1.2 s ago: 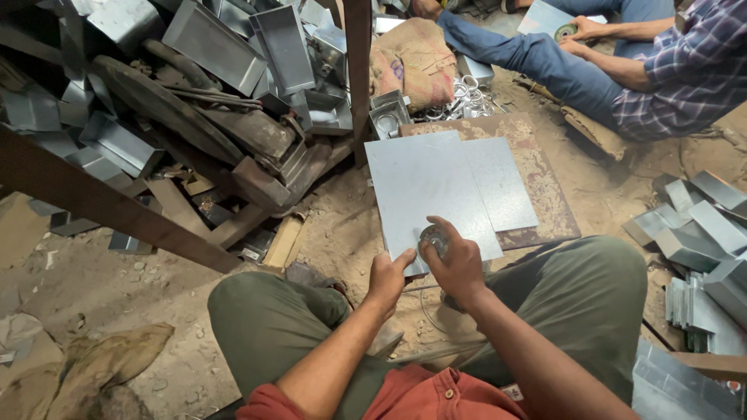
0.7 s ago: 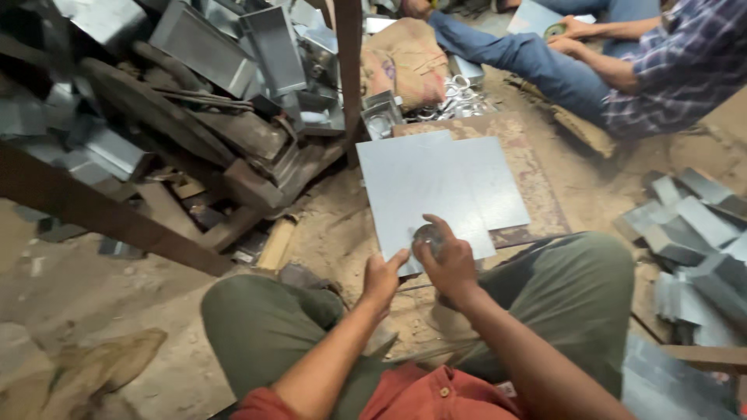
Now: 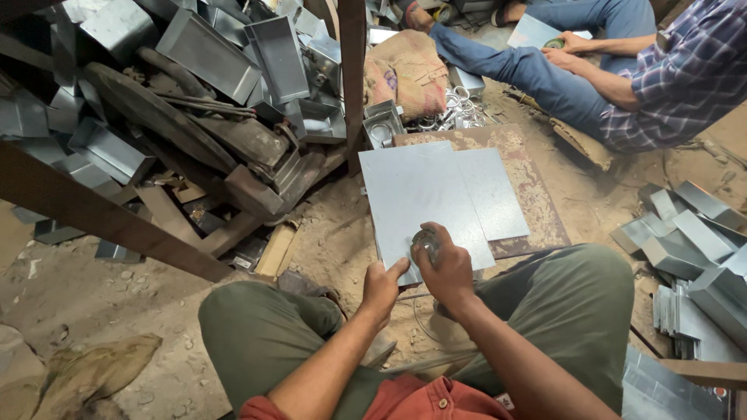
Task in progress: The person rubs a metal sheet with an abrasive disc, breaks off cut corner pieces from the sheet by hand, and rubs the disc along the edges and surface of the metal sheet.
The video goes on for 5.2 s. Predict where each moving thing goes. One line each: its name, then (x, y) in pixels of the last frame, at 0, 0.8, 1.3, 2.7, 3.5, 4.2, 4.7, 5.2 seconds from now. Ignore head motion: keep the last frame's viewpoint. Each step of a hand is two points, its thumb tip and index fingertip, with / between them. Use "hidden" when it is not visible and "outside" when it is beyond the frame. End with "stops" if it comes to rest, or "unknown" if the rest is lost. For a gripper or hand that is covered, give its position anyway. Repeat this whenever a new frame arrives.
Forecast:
round abrasive disc: (426, 245) (413, 275) (481, 218) (423, 245) (425, 271) (421, 256) (423, 272) (433, 296)
right hand: (417, 245)/(425, 225) (406, 282)/(400, 262) (482, 211)/(484, 195) (413, 241)/(416, 226) (417, 268)/(421, 250) (415, 249)/(420, 234) (415, 262)/(421, 247) (421, 293)/(425, 275)

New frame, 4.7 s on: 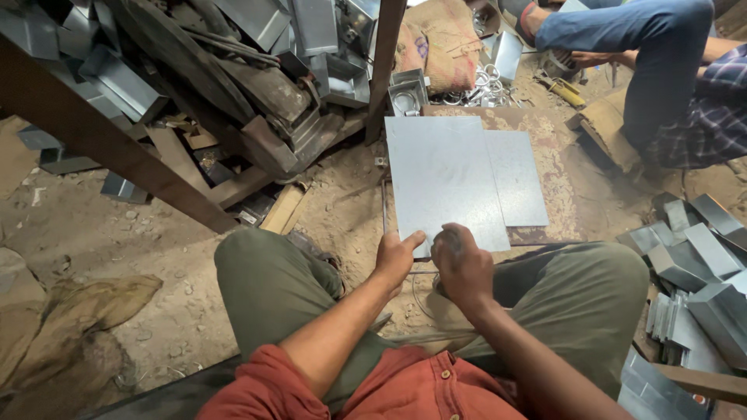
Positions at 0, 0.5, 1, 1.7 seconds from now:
round abrasive disc: (447, 246) (453, 271) (436, 209) (408, 209)
right hand: (440, 235)/(448, 221) (442, 267)/(447, 249) (435, 214)/(436, 195) (406, 218)/(410, 207)

